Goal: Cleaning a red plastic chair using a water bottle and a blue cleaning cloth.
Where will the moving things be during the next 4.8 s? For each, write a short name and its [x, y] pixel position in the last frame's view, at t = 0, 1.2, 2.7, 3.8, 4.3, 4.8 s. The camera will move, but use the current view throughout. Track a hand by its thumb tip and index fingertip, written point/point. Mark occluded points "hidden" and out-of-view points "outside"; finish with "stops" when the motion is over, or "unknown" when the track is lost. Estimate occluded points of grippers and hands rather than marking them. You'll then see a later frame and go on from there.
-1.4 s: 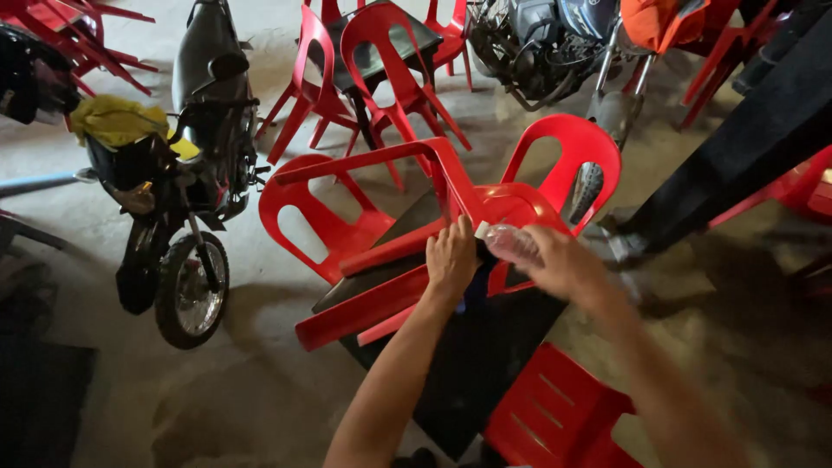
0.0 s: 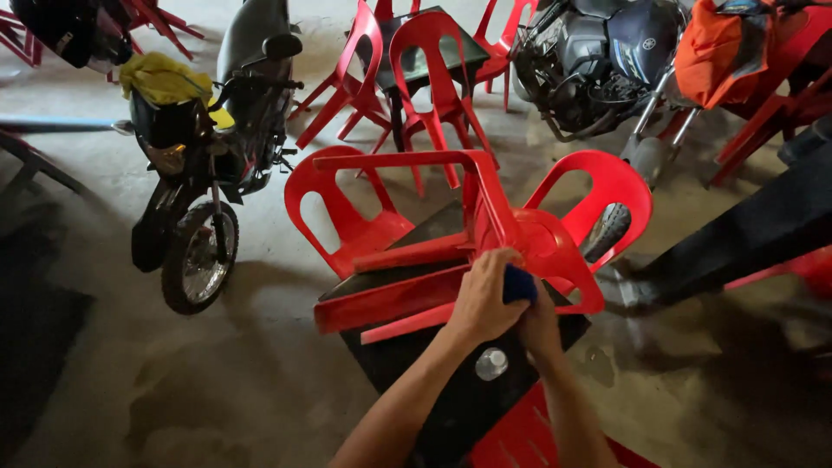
red plastic chair: [487, 241] [483, 240] [496, 227] [492, 224] [486, 224] [476, 222]
blue cleaning cloth: [519, 285] [546, 275] [504, 284] [525, 274] [501, 284] [518, 268]
left hand: [526, 298]/[511, 249] [448, 265]/[445, 289] [449, 241]/[454, 265] [459, 250]/[454, 271] [465, 250]/[458, 269] [454, 261]/[441, 295]
right hand: [517, 291]/[520, 270] [535, 265]/[536, 267] [501, 286]/[537, 268] [535, 254]/[552, 246] [522, 265]/[539, 260] [500, 285]/[517, 275]

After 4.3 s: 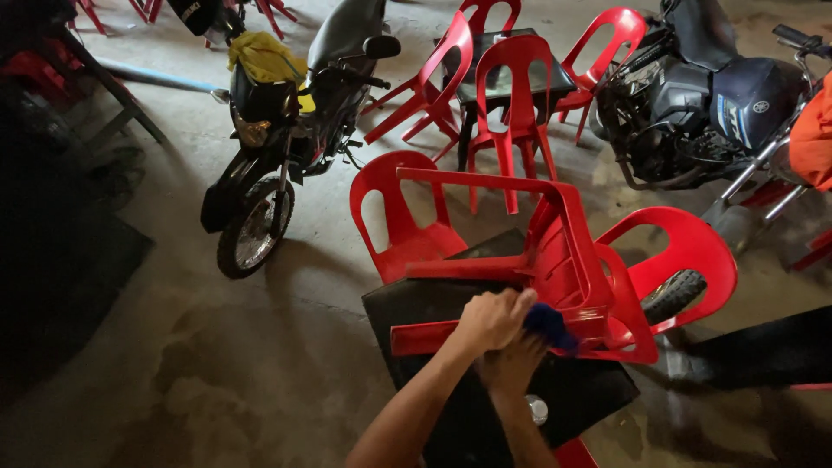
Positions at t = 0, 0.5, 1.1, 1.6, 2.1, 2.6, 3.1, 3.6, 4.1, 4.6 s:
red plastic chair: [556, 266] [544, 262] [547, 258] [547, 260] [549, 258] [544, 255] [546, 259] [548, 258] [534, 255] [538, 260]
blue cleaning cloth: [549, 326] [570, 314] [535, 351] [536, 307] [534, 317] [574, 312] [551, 321] [583, 282] [466, 341] [573, 300]
left hand: [529, 289]/[515, 306] [513, 297]/[490, 329] [494, 262]/[496, 290] [482, 285]/[484, 287] [492, 285]/[490, 286] [489, 275]/[491, 287] [491, 272]/[494, 289] [494, 274]/[494, 290] [485, 271]/[486, 287] [484, 279]/[490, 284]
right hand: [576, 313]/[595, 311] [546, 327]/[566, 321] [553, 297]/[562, 281] [522, 329]/[520, 310] [544, 319]/[558, 300] [572, 325]/[585, 313] [562, 339]/[567, 328] [582, 277]/[583, 272] [542, 319]/[572, 311] [524, 322]/[561, 307]

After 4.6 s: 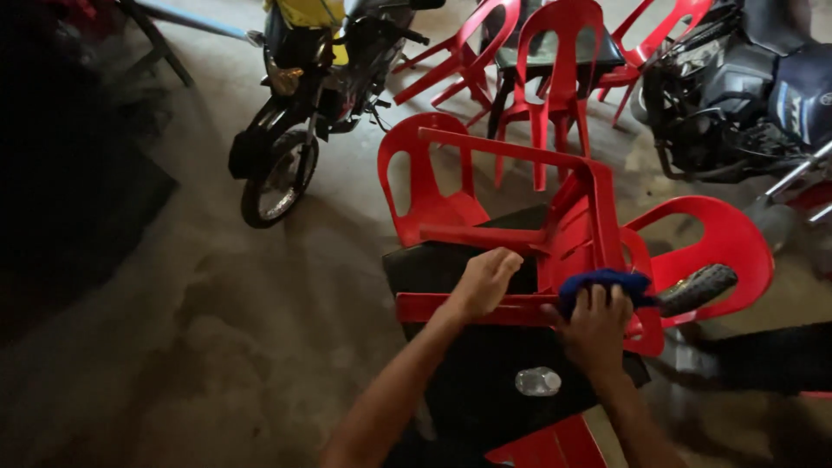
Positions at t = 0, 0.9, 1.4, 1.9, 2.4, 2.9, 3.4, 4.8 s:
blue cleaning cloth: [603, 287] [400, 288] [410, 313] [406, 306] [392, 299] [363, 297] [423, 292] [448, 329]
left hand: [513, 259]/[517, 265] [423, 351]/[425, 346] [394, 332]/[392, 320] [409, 319]/[394, 289] [389, 311]/[385, 289] [402, 321]/[400, 310] [424, 299]/[404, 293] [451, 317]/[432, 308]
right hand: [549, 305]/[589, 293] [424, 308]/[409, 282] [417, 308]/[402, 283] [412, 309]/[415, 285] [405, 291]/[415, 277] [452, 224]/[439, 225] [446, 228]/[442, 228] [549, 249]/[563, 242]

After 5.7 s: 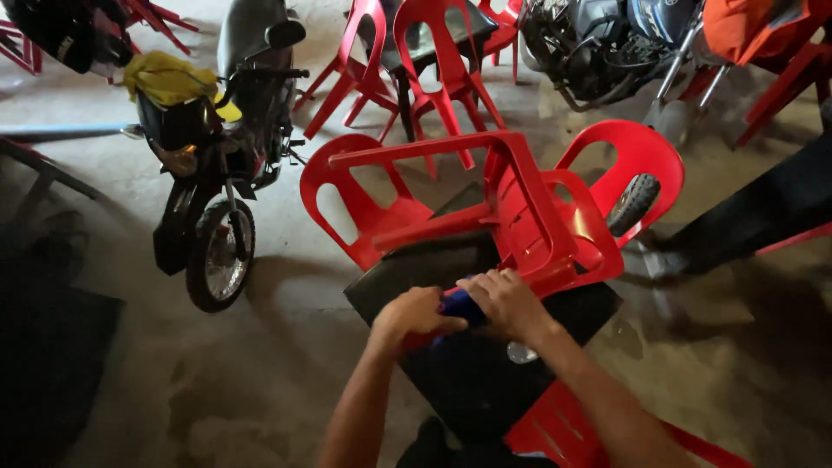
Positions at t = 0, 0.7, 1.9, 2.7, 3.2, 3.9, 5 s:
red plastic chair: [520, 218] [520, 216] [507, 217] [496, 217] [486, 209] [492, 210] [502, 227]
blue cleaning cloth: [460, 308] [528, 276] [588, 245] [530, 236] [511, 191] [516, 214] [493, 298]
left hand: [458, 327]/[436, 308] [452, 330]/[432, 285] [440, 304]/[421, 313] [439, 296]/[420, 313] [439, 289]/[427, 310] [428, 284]/[416, 301] [421, 293]/[414, 310]
right hand: [467, 318]/[465, 278] [531, 267]/[522, 256] [575, 243]/[586, 237] [543, 218]/[545, 198] [506, 175]/[515, 150] [523, 216]/[526, 190] [443, 316]/[454, 315]

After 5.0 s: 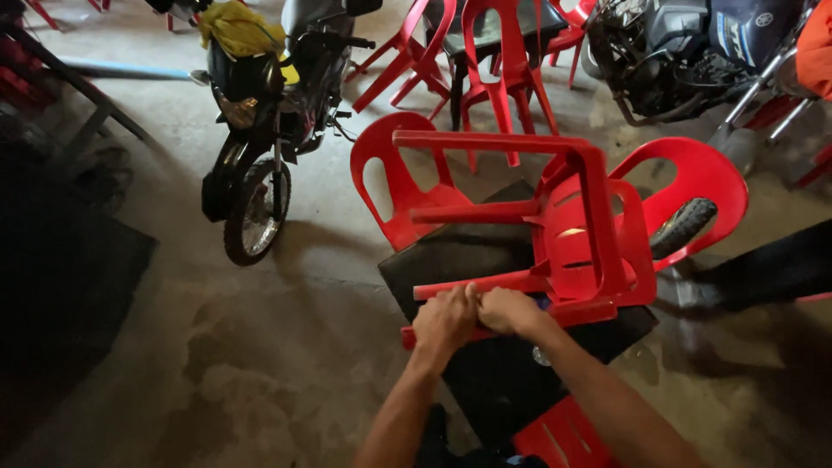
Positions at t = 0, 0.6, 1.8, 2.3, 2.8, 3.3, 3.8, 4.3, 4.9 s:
red plastic chair: [569, 234] [577, 225] [597, 223] [601, 234] [598, 249] [561, 239] [543, 236] [532, 259] [533, 245]
clear plastic water bottle: [542, 355] [542, 355] [542, 355] [562, 348] [567, 378] [549, 371] [549, 365] [558, 367] [519, 375]
blue cleaning cloth: [537, 303] [605, 280] [621, 317] [574, 344] [595, 388] [571, 379] [567, 371] [575, 375] [549, 284]
left hand: [477, 289]/[464, 304] [518, 287]/[495, 304] [557, 292]/[573, 252] [553, 266]/[567, 216] [533, 245]/[551, 192] [468, 199]/[473, 164] [510, 264]/[510, 240] [534, 354]/[505, 346] [542, 345]/[528, 338]
right hand: [484, 314]/[493, 315] [573, 329]/[602, 288] [628, 327]/[634, 317] [567, 351]/[576, 328] [590, 380]/[597, 369] [563, 378]/[573, 362] [558, 370]/[569, 360] [564, 374]/[575, 365] [557, 299]/[555, 264]

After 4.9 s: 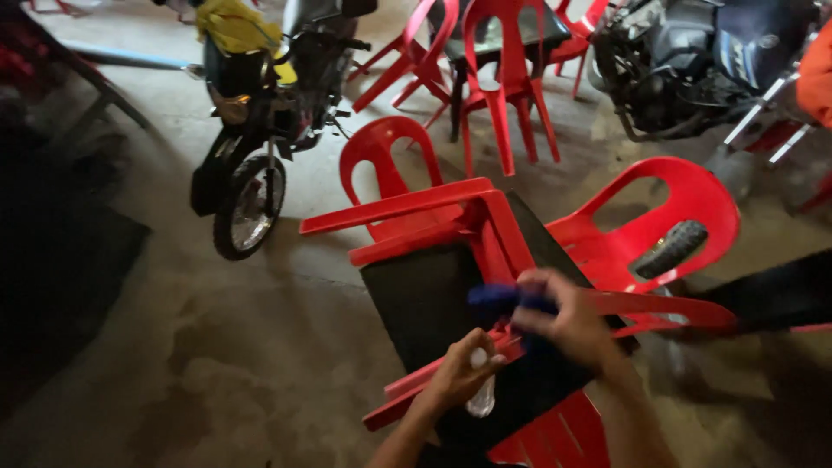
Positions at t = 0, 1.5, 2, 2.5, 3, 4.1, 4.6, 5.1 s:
clear plastic water bottle: [481, 390] [478, 415] [484, 417] [484, 417] [478, 415] [469, 420] [486, 406] [521, 382]
blue cleaning cloth: [511, 303] [529, 281] [676, 302] [593, 301] [538, 292] [488, 360] [519, 360] [504, 389]
left hand: [503, 363]/[491, 354] [485, 376]/[478, 371] [485, 374]/[478, 371] [482, 373]/[476, 370] [481, 374]/[477, 367] [475, 375]/[469, 369] [488, 379]/[478, 376] [489, 383]/[466, 331]
right hand: [516, 320]/[521, 283] [521, 305]/[529, 296] [647, 315]/[676, 293] [603, 317]/[610, 283] [525, 312]/[531, 299] [480, 377]/[490, 362] [507, 383]/[518, 364] [498, 394]/[514, 364]

